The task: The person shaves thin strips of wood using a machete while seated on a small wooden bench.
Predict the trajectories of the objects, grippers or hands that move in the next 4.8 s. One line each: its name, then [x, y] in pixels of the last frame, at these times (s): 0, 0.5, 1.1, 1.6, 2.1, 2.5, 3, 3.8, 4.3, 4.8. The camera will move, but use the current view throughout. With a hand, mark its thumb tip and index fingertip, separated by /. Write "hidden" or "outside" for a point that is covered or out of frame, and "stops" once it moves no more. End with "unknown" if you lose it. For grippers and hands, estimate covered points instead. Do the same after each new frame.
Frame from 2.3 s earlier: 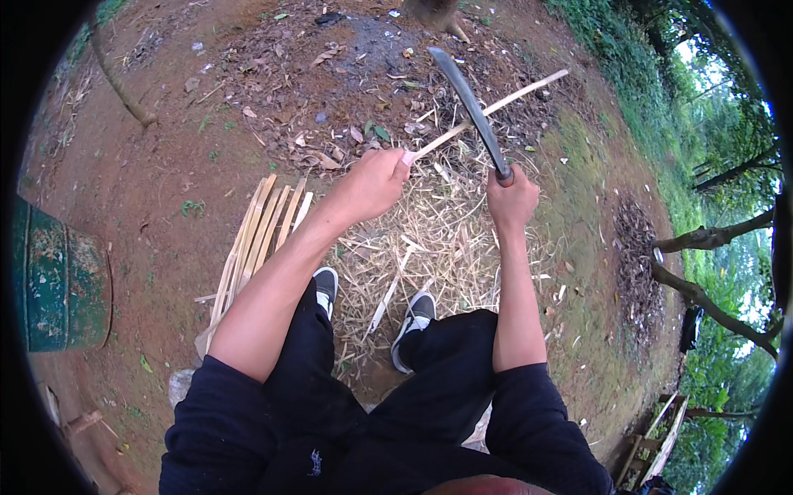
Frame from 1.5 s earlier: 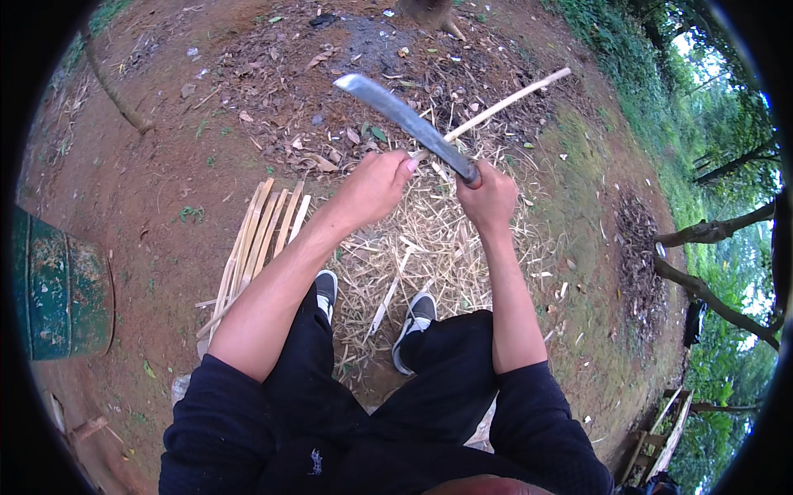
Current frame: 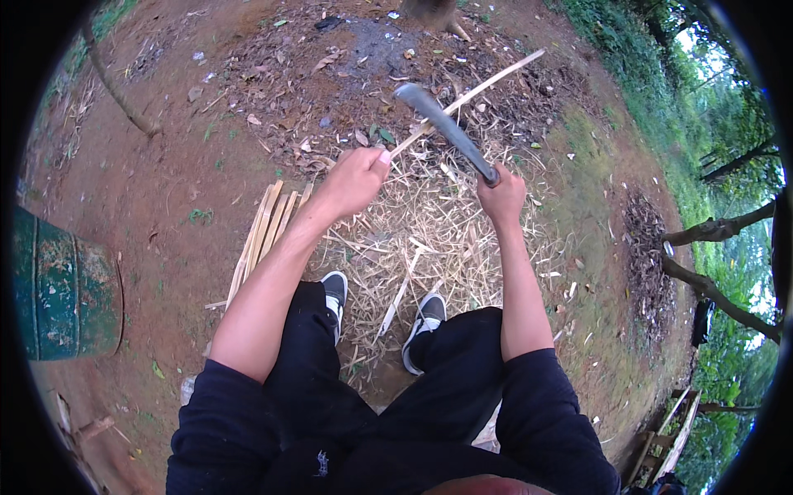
machete: [451, 131] [487, 116] [385, 137] [398, 133] [387, 149] [433, 112] [482, 122] [400, 151] [415, 144] [520, 114]
long thin wooden strip: [396, 151] [392, 177] [403, 164] [416, 161] [427, 156] [421, 149] [426, 164] [415, 174] [409, 162] [399, 179]
left hand: [388, 159]/[376, 180] [387, 183]/[369, 200] [400, 169]/[398, 176] [408, 166]/[399, 181] [409, 163]/[412, 168] [416, 160]/[408, 170] [421, 169]/[413, 180] [415, 176]/[406, 195] [410, 165]/[403, 186] [395, 180]/[384, 201]
right hand: [478, 174]/[487, 180] [499, 172]/[503, 178] [442, 177]/[451, 182] [458, 167]/[468, 176] [453, 180]/[462, 185] [481, 169]/[486, 170] [491, 182]/[493, 192] [462, 188]/[471, 193] [473, 186]/[480, 191] [516, 178]/[520, 185]

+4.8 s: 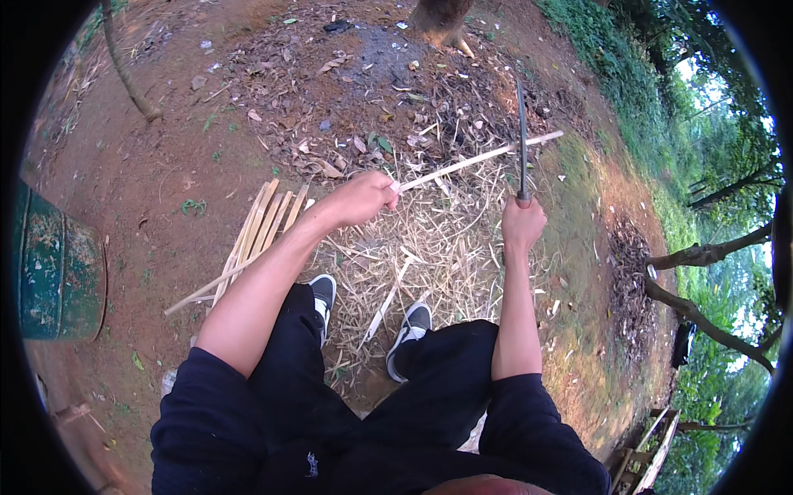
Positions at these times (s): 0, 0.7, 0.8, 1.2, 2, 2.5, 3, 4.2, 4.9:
machete: [522, 134] [474, 132] [438, 140] [487, 135] [478, 147] [404, 156] [486, 155] [490, 158] [413, 158]
long thin wooden strip: [403, 187] [404, 179] [408, 177] [387, 183] [381, 187] [406, 184] [394, 184] [385, 188] [383, 182]
left hand: [399, 187]/[386, 207] [400, 183]/[390, 200] [402, 183]/[394, 199] [382, 188]/[369, 202] [383, 191]/[363, 204] [405, 188]/[385, 202] [405, 188]/[384, 201] [399, 194]/[382, 203] [397, 184]/[381, 197]
right hand: [513, 194]/[515, 202] [481, 188]/[483, 197] [461, 191]/[467, 201] [488, 191]/[490, 198] [485, 200]/[484, 202] [446, 204]/[448, 209] [478, 204]/[484, 216] [472, 202]/[478, 215] [445, 212]/[453, 210]

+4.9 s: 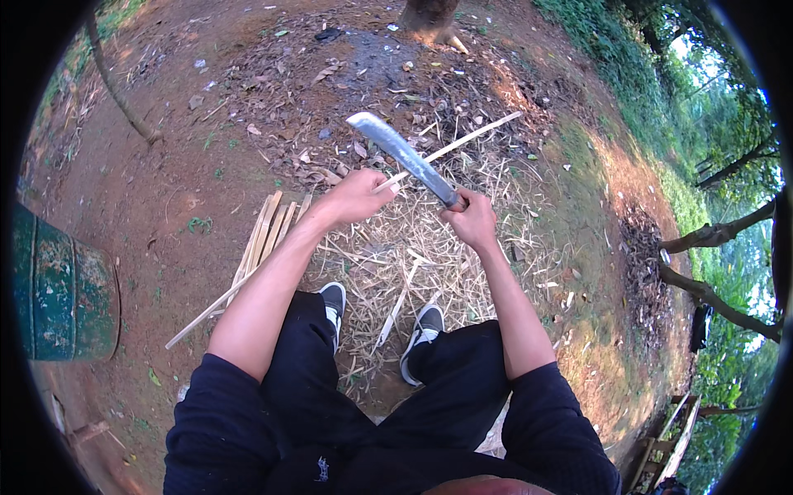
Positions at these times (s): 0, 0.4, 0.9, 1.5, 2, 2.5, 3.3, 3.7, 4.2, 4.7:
machete: [411, 161] [474, 141] [420, 148] [483, 124] [554, 140] [488, 121] [431, 127] [438, 124] [468, 121] [423, 140]
long thin wooden strip: [382, 187] [392, 181] [397, 178] [386, 169] [354, 98] [354, 127] [352, 132] [360, 147] [410, 159] [413, 181]
left hand: [396, 188]/[381, 203] [388, 186]/[387, 199] [392, 185]/[393, 187] [384, 176]/[389, 167] [351, 122]/[350, 113] [389, 141]/[390, 131] [403, 156]/[407, 156] [401, 153]/[405, 156] [408, 154]/[398, 155] [407, 186]/[398, 198]
right hand: [448, 213]/[455, 210] [471, 201]/[479, 208] [447, 202]/[458, 200] [474, 180]/[483, 190] [506, 177]/[505, 187] [469, 180]/[477, 196] [437, 183]/[448, 187] [439, 180]/[451, 183] [465, 177]/[479, 181] [445, 190]/[461, 189]

